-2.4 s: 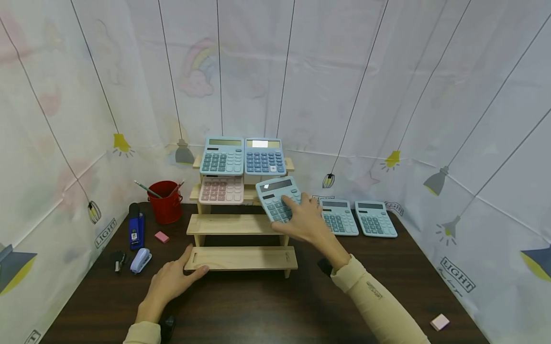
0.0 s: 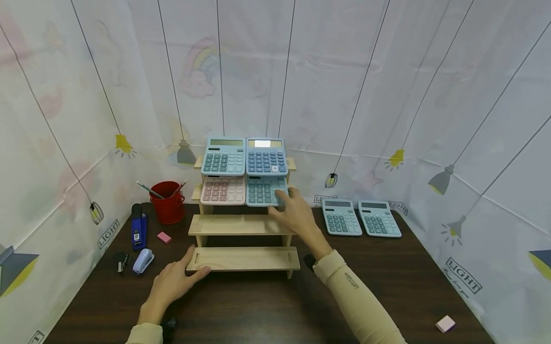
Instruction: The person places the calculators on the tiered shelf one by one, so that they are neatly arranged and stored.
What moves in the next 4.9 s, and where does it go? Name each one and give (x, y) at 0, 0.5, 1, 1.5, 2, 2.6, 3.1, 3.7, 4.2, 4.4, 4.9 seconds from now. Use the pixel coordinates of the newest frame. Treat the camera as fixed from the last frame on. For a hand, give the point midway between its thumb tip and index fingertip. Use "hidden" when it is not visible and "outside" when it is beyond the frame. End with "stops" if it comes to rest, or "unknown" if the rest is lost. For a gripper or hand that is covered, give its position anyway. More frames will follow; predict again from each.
light blue calculator: (341, 217) (341, 217) (341, 217) (341, 217) (340, 215) (339, 213) (338, 217) (338, 225) (340, 225) (339, 227) (330, 232)
right hand: (282, 198) (283, 197) (312, 201) (342, 215) (348, 223) (346, 221) (346, 225) (348, 230) (349, 232) (349, 233) (343, 239)

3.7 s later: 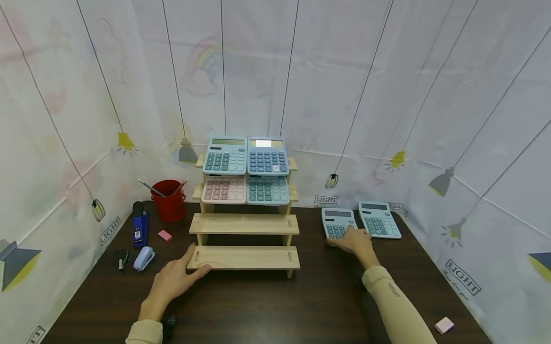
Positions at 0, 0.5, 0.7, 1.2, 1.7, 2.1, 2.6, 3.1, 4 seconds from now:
light blue calculator: (339, 225) (341, 224) (340, 225) (332, 229) (312, 233) (296, 233) (282, 232) (273, 225) (246, 221)
right hand: (348, 231) (349, 233) (349, 234) (343, 239) (323, 244) (308, 245) (295, 243) (284, 235) (260, 232)

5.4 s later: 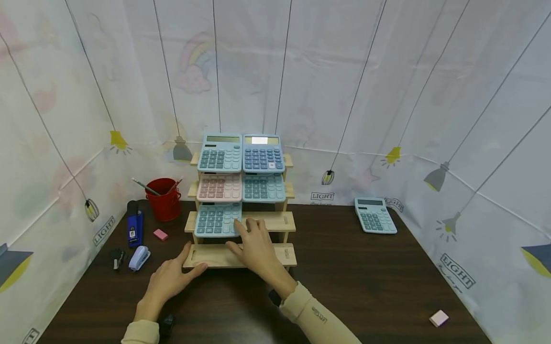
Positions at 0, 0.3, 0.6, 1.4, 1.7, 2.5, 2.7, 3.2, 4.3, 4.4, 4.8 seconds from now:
light blue calculator: (375, 215) (375, 215) (375, 215) (375, 215) (375, 215) (374, 214) (374, 214) (373, 217) (362, 232) (360, 232) (340, 235)
right hand: (242, 230) (263, 231) (299, 228) (371, 222) (384, 221) (382, 220) (381, 219) (380, 225) (371, 238) (369, 238) (351, 243)

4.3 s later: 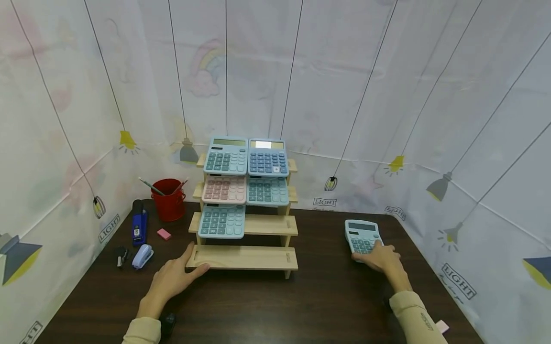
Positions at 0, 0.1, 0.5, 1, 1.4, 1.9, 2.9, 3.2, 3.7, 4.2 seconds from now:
light blue calculator: (364, 238) (362, 237) (343, 239) (321, 240) (303, 235) (290, 234) (273, 228) (271, 227) (268, 224) (267, 220)
right hand: (373, 244) (371, 245) (353, 249) (331, 251) (316, 247) (303, 245) (282, 237) (281, 238) (280, 234) (278, 228)

